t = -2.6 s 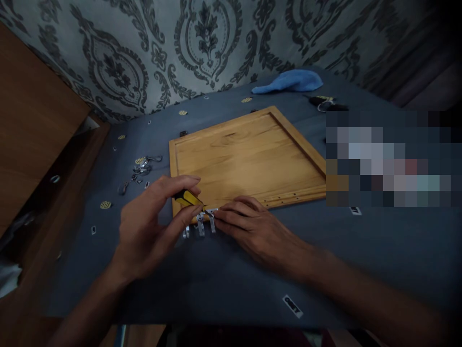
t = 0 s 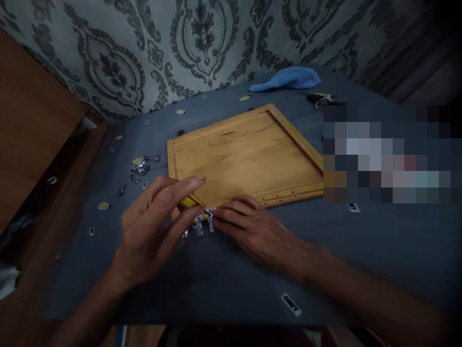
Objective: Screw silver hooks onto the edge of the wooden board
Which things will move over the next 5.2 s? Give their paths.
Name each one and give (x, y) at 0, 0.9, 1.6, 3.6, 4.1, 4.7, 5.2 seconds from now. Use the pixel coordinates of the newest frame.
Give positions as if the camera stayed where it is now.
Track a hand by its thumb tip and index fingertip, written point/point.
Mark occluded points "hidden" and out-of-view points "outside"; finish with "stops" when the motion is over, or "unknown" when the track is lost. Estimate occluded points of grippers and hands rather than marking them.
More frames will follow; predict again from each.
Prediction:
left hand: (198, 204)/(210, 178) (196, 204)/(204, 183) (186, 204)/(191, 175) unknown

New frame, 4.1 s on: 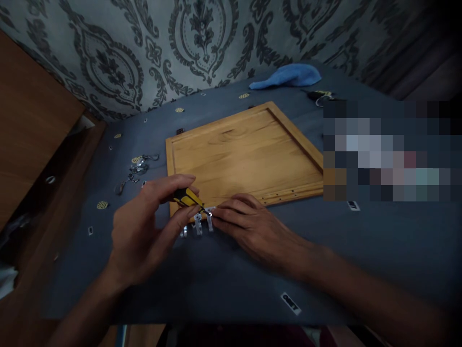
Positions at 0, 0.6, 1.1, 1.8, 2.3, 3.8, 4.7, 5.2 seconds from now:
left hand: (191, 208)/(191, 180) (200, 212)/(206, 187) (189, 207)/(191, 182) (188, 206)/(188, 182) (196, 214)/(200, 189) (186, 204)/(187, 183) (191, 202)/(195, 181) (188, 189)/(199, 164)

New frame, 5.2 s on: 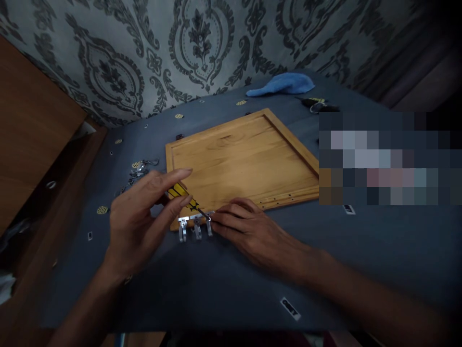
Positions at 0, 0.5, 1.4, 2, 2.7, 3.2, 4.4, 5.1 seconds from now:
yellow and black screwdriver: (186, 200) (183, 196) (190, 203) (193, 206) (191, 205) (184, 205) (190, 206) (192, 208)
left hand: (187, 195)/(197, 171) (183, 191)/(189, 166) (193, 206)/(209, 179) (190, 211)/(213, 184) (190, 208)/(211, 191) (183, 205)/(202, 182) (189, 213)/(206, 196) (194, 212)/(211, 197)

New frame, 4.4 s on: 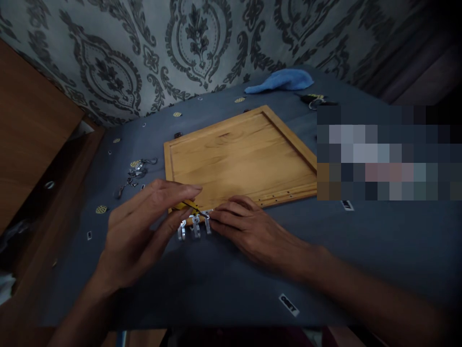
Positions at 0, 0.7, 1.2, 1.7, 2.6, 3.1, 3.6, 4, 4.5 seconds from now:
left hand: (186, 211)/(203, 193) (191, 210)/(208, 194) (190, 210)/(204, 196) (189, 204)/(202, 185) (189, 208)/(199, 190) (187, 206)/(190, 181) (187, 216)/(194, 185) (177, 206)/(178, 178) (187, 211)/(196, 188)

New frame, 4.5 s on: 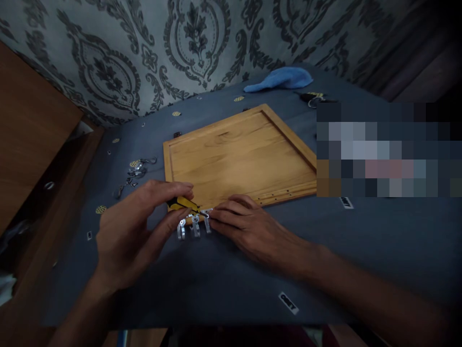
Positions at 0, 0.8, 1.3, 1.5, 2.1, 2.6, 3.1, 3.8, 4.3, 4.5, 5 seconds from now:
left hand: (186, 210)/(195, 187) (193, 214)/(199, 198) (178, 203)/(180, 182) (185, 205)/(189, 185) (187, 212)/(194, 193) (195, 215)/(198, 201) (194, 215)/(200, 202) (181, 202)/(182, 185) (185, 205)/(187, 189) (185, 205)/(189, 190) (188, 212)/(195, 199)

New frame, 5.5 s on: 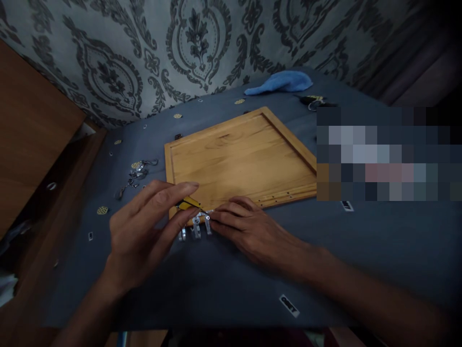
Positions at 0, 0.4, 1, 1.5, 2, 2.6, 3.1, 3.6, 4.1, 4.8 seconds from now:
yellow and black screwdriver: (190, 203) (190, 204) (174, 196) (186, 202) (187, 204) (189, 204) (176, 199) (184, 200) stops
left hand: (191, 207)/(204, 186) (188, 207)/(207, 189) (174, 197)/(180, 178) (185, 206)/(196, 190) (192, 205)/(200, 191) (187, 209)/(197, 193) (174, 203)/(181, 182) (185, 205)/(188, 186) stops

